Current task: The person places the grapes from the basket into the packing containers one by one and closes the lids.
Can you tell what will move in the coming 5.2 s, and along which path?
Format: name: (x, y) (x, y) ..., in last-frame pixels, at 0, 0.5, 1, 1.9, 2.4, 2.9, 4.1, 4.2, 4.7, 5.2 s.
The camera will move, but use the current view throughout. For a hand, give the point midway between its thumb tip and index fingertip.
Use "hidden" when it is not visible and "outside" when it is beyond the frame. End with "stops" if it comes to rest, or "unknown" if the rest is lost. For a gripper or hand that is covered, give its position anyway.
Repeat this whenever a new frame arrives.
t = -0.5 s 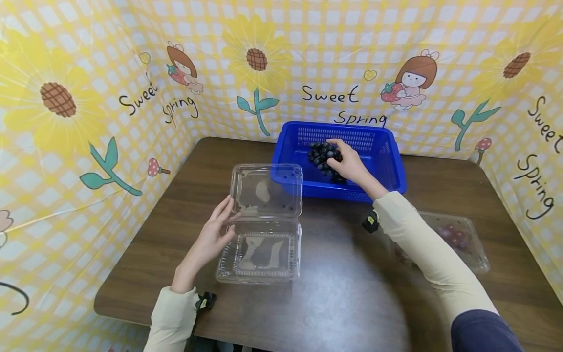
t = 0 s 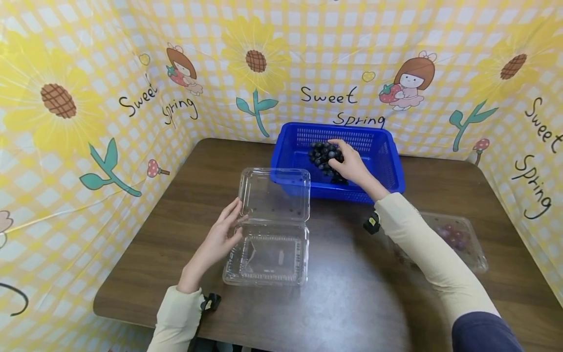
bunch of dark grapes: (326, 159) (327, 160) (328, 160) (330, 160) (330, 160) (331, 160) (336, 157) (338, 156) (344, 155) (348, 153)
clear plastic clamshell container: (271, 227) (280, 231) (286, 234) (296, 239) (297, 238) (298, 239) hidden hidden hidden (316, 237)
left hand: (232, 216) (242, 218) (248, 219) (258, 222) (260, 224) (266, 227) unknown
right hand: (320, 151) (321, 151) (322, 151) (324, 151) (323, 152) (324, 152) (329, 148) (331, 147) (337, 144) (342, 142)

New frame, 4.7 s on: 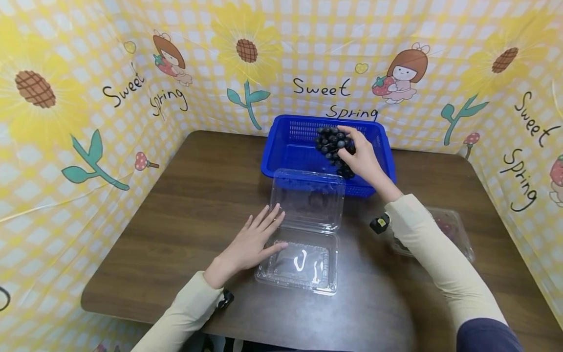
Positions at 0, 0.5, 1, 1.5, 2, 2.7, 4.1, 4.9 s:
bunch of dark grapes: (336, 149) (340, 147) (344, 145) (347, 143) (348, 141) (337, 156) (323, 197) (319, 210)
right hand: (330, 138) (334, 136) (340, 134) (344, 133) (346, 132) (335, 149) (321, 190) (317, 201)

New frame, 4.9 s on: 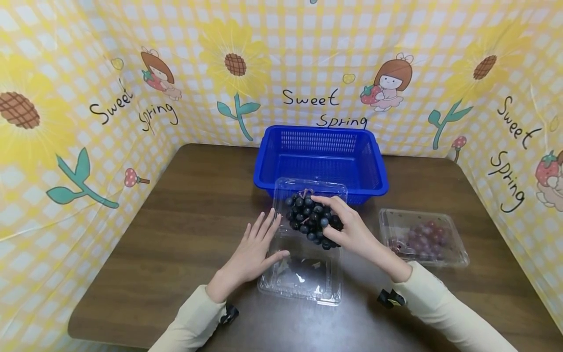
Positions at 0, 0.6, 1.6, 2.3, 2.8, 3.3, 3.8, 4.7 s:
bunch of dark grapes: (312, 219) (308, 227) (310, 240) (309, 245) (307, 251) (305, 263) (304, 269) (305, 269)
right hand: (310, 211) (305, 219) (306, 231) (304, 235) (301, 244) (298, 256) (294, 263) (294, 264)

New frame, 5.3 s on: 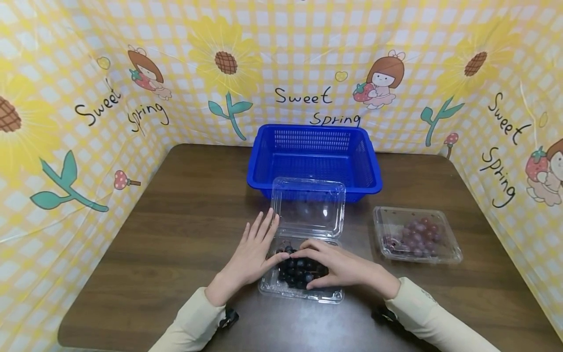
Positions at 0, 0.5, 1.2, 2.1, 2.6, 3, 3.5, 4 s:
right hand: (290, 270) (292, 271) (294, 267) (303, 230) (317, 203) (326, 194) (331, 190) (328, 194)

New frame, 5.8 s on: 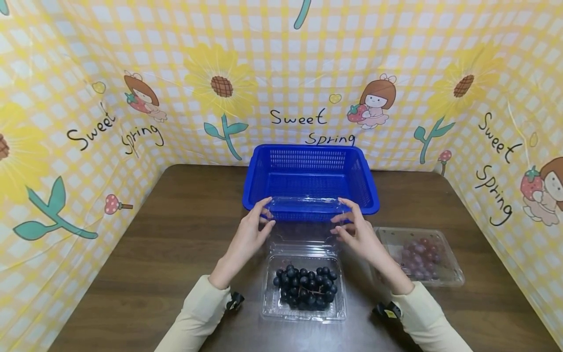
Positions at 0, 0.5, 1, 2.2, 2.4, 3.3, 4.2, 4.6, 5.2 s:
clear plastic clamshell container: (304, 258) (304, 255) (304, 252) (305, 247) (305, 246) stops

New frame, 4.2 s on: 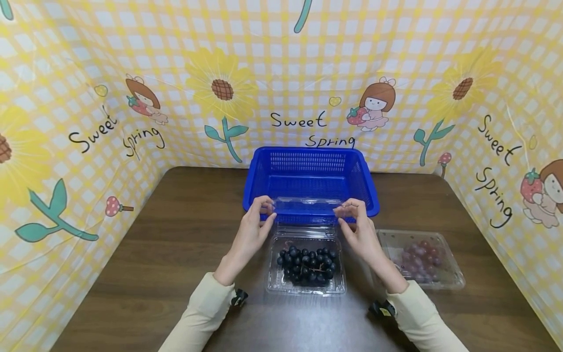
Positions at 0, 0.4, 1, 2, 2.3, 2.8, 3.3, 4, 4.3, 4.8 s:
left hand: (265, 208) (265, 208) (264, 209) (265, 211) (265, 215) (263, 220) (263, 222) (273, 221) stops
right hand: (333, 212) (332, 212) (333, 214) (335, 217) (335, 219) (336, 223) (337, 226) (327, 219) stops

